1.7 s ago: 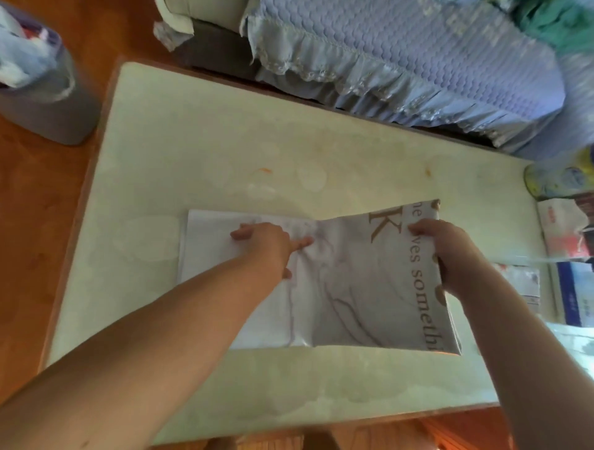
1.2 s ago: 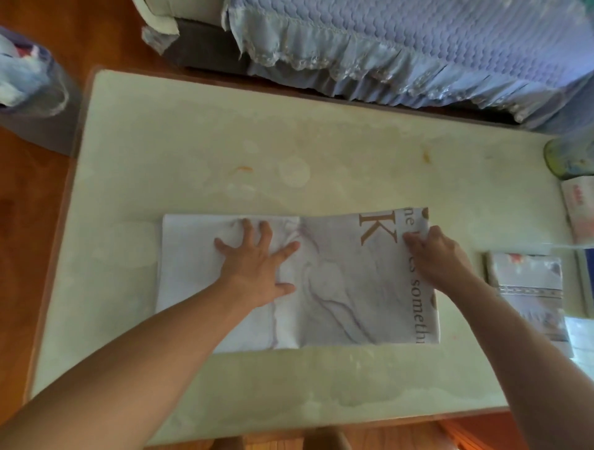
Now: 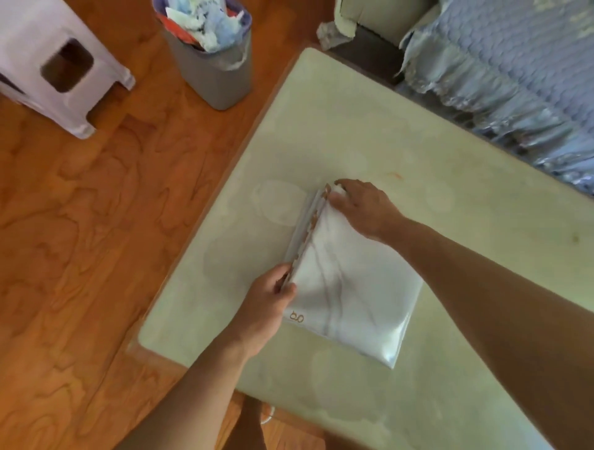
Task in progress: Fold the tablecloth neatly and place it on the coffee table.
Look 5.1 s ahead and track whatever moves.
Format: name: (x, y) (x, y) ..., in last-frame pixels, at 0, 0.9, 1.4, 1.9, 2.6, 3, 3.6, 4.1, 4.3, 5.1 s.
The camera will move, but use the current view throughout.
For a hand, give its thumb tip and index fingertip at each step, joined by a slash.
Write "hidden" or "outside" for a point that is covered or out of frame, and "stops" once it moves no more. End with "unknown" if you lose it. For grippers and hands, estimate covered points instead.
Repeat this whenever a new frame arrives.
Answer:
left hand: (294, 287)/(309, 279) (292, 258)/(272, 282) (294, 277)/(273, 256) (324, 288)/(324, 245) (299, 289)/(321, 262) (271, 321)/(306, 260) (286, 300)/(300, 256) (297, 276)/(299, 267) (297, 274)/(302, 264) (289, 300)/(308, 260)
right hand: (331, 191)/(337, 192) (314, 182)/(332, 194) (325, 180)/(332, 191) (380, 268)/(387, 235) (391, 292)/(376, 274) (390, 344)/(384, 297) (409, 312)/(405, 292) (391, 320)/(401, 294) (401, 310)/(401, 295) (405, 314)/(399, 299)

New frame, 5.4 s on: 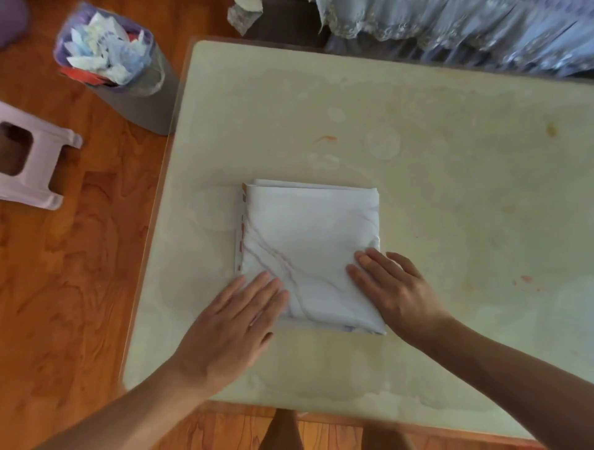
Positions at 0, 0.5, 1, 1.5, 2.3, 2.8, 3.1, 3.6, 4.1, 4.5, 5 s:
white marble-print tablecloth: (310, 255) (308, 269) (355, 215) (354, 244) (349, 208) (331, 204) (332, 204) (336, 205) (505, 277) outside outside
left hand: (269, 328)/(276, 287) (319, 320)/(329, 308) (278, 244)/(315, 237) (299, 279)/(312, 255) (290, 184)/(274, 188) (285, 181)/(279, 183) (286, 179)/(282, 183) (284, 164)/(280, 185) (549, 194)/(453, 209) outside outside
right hand: (373, 281)/(359, 265) (368, 310)/(351, 282) (443, 264)/(440, 261) (425, 287)/(391, 234) (409, 191)/(408, 212) (350, 177)/(355, 155) (346, 192)/(355, 161) (352, 192)/(361, 162) (506, 307)/(482, 212) outside outside

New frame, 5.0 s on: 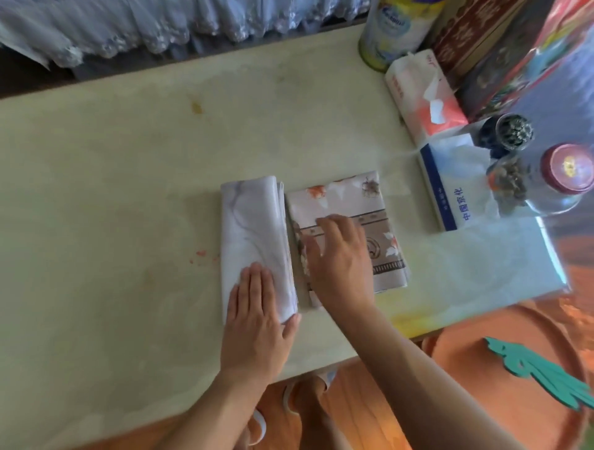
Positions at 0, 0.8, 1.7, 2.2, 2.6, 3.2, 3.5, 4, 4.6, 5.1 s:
white marble-print tablecloth: (257, 246) (253, 247) (256, 322) (256, 322) (256, 322) (256, 322) (256, 322) (255, 325) (221, 255) (230, 262)
brown floral tablecloth: (348, 237) (350, 196) (257, 244) (278, 266) (287, 221) (265, 251) (273, 249) (270, 252) (305, 253) (295, 260)
left hand: (295, 314)/(262, 274) (276, 311)/(264, 277) (213, 231)/(215, 215) (239, 238)/(253, 244) (204, 233)/(258, 240) (241, 252)/(228, 219) (247, 257)/(233, 227) (244, 251)/(240, 271) (291, 256)/(259, 232) (290, 269)/(263, 236)
right hand: (313, 236)/(326, 219) (366, 215)/(352, 182) (280, 254)/(284, 241) (287, 263)/(288, 259) (308, 218)/(299, 220) (269, 219)/(272, 170) (245, 205)/(256, 177) (235, 205)/(273, 198) (325, 223)/(327, 189) (302, 235)/(306, 196)

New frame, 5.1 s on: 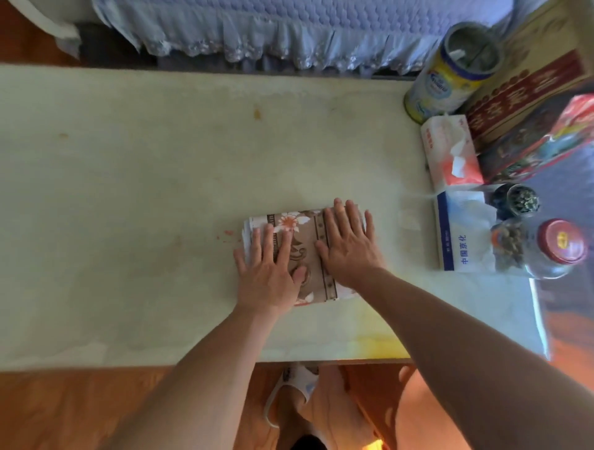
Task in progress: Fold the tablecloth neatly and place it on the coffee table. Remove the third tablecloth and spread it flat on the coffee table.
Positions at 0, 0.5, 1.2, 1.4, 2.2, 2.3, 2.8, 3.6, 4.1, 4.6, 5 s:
left hand: (301, 263)/(286, 230) (112, 419)/(114, 389) unknown
right hand: (320, 238)/(330, 206) (266, 312)/(273, 277) unknown

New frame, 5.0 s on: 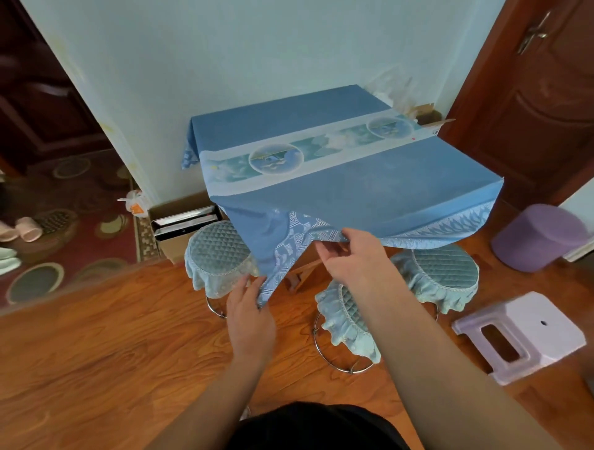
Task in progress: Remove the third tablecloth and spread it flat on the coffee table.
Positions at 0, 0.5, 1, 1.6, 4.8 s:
blue patterned tablecloth: (339, 172) (338, 171) (333, 180) (323, 168) (318, 185)
left hand: (261, 300)/(262, 271) (207, 250)/(222, 237) (210, 266)/(224, 256) (295, 232)/(287, 240) (132, 161)/(127, 181)
right hand: (335, 229)/(330, 231) (381, 230)/(372, 239) (393, 228)/(392, 225) (322, 200)/(318, 200) outside

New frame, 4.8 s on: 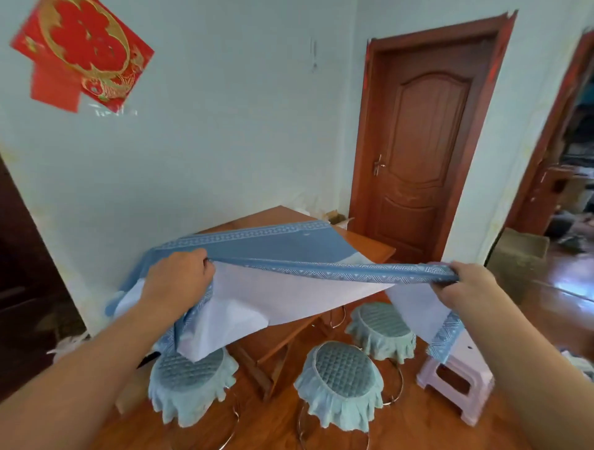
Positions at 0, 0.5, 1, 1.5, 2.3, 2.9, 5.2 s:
blue patterned tablecloth: (278, 274) (404, 183) outside hidden hidden hidden hidden
left hand: (203, 259)/(197, 272) outside unknown
right hand: (446, 266)/(438, 261) outside unknown

